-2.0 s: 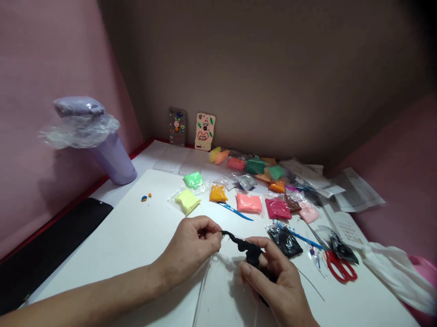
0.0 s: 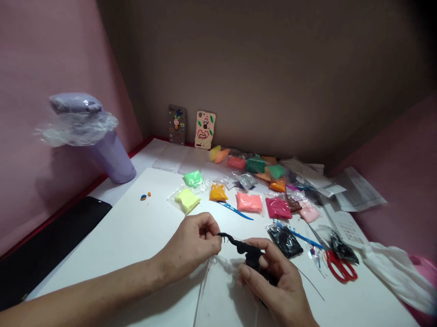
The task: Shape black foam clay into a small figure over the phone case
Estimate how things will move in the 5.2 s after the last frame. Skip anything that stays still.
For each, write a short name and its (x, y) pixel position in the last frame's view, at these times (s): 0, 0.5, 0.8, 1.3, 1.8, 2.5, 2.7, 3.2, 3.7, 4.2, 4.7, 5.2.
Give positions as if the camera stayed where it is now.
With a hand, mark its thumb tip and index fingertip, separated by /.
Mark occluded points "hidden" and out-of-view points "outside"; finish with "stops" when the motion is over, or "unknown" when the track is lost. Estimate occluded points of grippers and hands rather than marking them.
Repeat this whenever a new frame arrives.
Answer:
left hand: (222, 242)/(217, 240) (221, 241)/(218, 240) (221, 242)/(218, 241) (223, 238)/(219, 242) (223, 237)/(222, 237) (222, 237)/(221, 240) (224, 237)/(222, 241) (230, 240)/(224, 239) (231, 238)/(222, 241) (229, 243)/(223, 243) (220, 253)/(225, 243) (210, 227)/(214, 229)

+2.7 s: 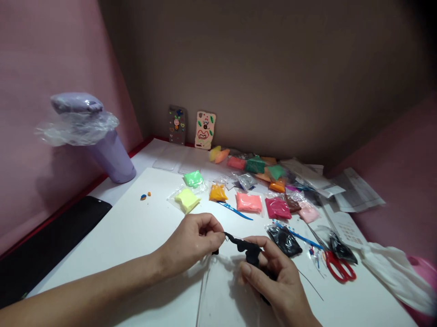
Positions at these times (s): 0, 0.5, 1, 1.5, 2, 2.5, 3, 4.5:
left hand: (224, 236)/(222, 240) (230, 239)/(224, 238) (231, 237)/(222, 241) (229, 242)/(223, 242) (220, 253)/(224, 242) (210, 226)/(214, 229) (214, 211)/(212, 224) (223, 233)/(218, 242)

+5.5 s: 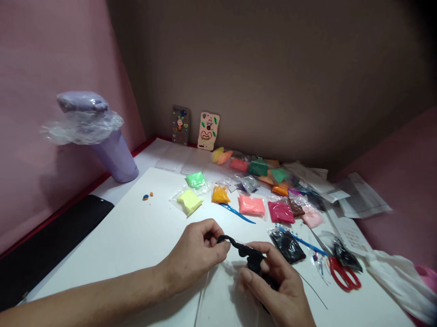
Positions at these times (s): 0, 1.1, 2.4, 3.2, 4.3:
clear phone case with black clay trim: (229, 286) (231, 286) (238, 280) (233, 275) (235, 278)
lump of black foam clay: (270, 285) (270, 289) (275, 289) (271, 288) (279, 275)
left hand: (231, 242)/(224, 246) (228, 239)/(223, 245) (233, 240)/(226, 247) (226, 228)/(218, 241) (232, 242)/(223, 252)
right hand: (242, 264)/(244, 251) (244, 263)/(246, 249) (255, 251)/(254, 240) (252, 252)/(253, 250) (269, 238)/(259, 246)

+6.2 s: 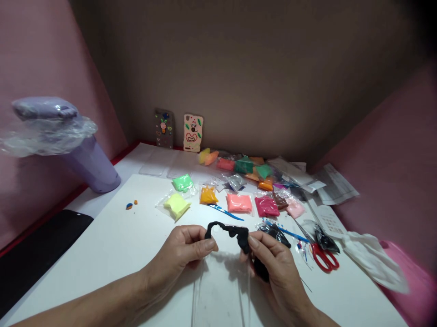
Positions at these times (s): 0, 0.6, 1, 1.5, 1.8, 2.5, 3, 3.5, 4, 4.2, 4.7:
clear phone case with black clay trim: (223, 277) (225, 277) (225, 277) (225, 279) (226, 279) (223, 277) (213, 289) (203, 297) (206, 294) (206, 295) (209, 296)
lump of black foam clay: (261, 269) (261, 270) (261, 269) (262, 269) (264, 269) (263, 272) (257, 282) (252, 293) (253, 291) stops
left hand: (218, 241)/(208, 253) (219, 243)/(208, 255) (218, 243)/(209, 254) (221, 246)/(206, 258) (221, 246)/(206, 256) (220, 246)/(213, 254) (221, 241)/(209, 250) (216, 243)/(210, 252) (214, 242)/(214, 251) (218, 244)/(211, 253) (223, 255)/(213, 254)
right hand: (248, 237)/(244, 250) (247, 236)/(247, 255) (252, 234)/(246, 246) (248, 235)/(249, 250) (252, 234)/(251, 251) (247, 241)/(245, 248) (239, 252)/(241, 261) (229, 261)/(236, 271) (232, 258)/(237, 269) stops

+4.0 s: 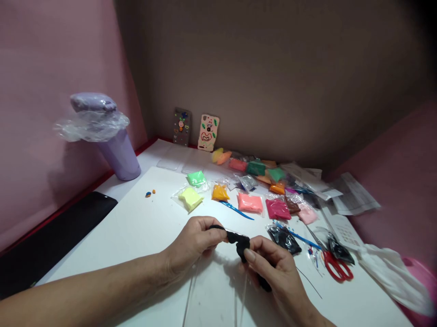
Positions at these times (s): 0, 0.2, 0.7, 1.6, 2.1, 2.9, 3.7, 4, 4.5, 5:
lump of black foam clay: (264, 282) (264, 282) (263, 280) (263, 282) (261, 282) (260, 284) hidden hidden hidden (269, 273)
left hand: (228, 232)/(227, 240) (232, 234)/(225, 241) (237, 244)/(226, 243) (240, 245)/(229, 243) (239, 238)/(230, 243) (236, 251)/(227, 248) (231, 257)/(218, 251) (232, 260)/(223, 253) stops
right hand: (244, 249)/(248, 261) (244, 249)/(249, 261) (244, 248)/(248, 260) (242, 249)/(244, 260) (241, 249)/(241, 259) (241, 248)/(242, 261) (250, 263)/(244, 234) (248, 266)/(239, 238) (248, 271)/(240, 241) (250, 280)/(240, 249)

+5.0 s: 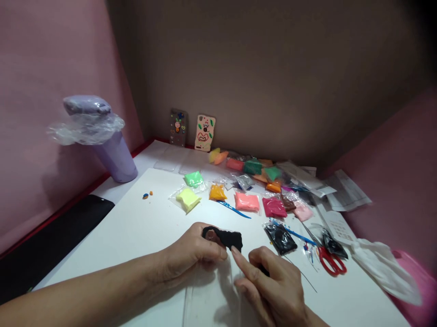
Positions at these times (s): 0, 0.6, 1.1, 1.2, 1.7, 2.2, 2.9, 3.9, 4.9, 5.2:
lump of black foam clay: (264, 270) (256, 270) (260, 269) (257, 270) (269, 274) (261, 274) hidden hidden (272, 270) hidden
left hand: (229, 259)/(220, 252) (227, 251)/(213, 250) (229, 258)/(219, 253) (227, 256)/(217, 251) (229, 248)/(217, 249) (227, 248)/(213, 253) (227, 249)/(208, 248) (226, 251)/(209, 251) (227, 261)/(220, 261) (226, 261)/(225, 260)
right hand: (246, 277)/(236, 248) (236, 281)/(229, 251) (239, 275)/(232, 247) (237, 278)/(230, 249) (247, 279)/(238, 253) (236, 285)/(231, 254) (254, 273)/(244, 248) (254, 266)/(244, 243) (257, 261)/(246, 239) (256, 261)/(246, 240)

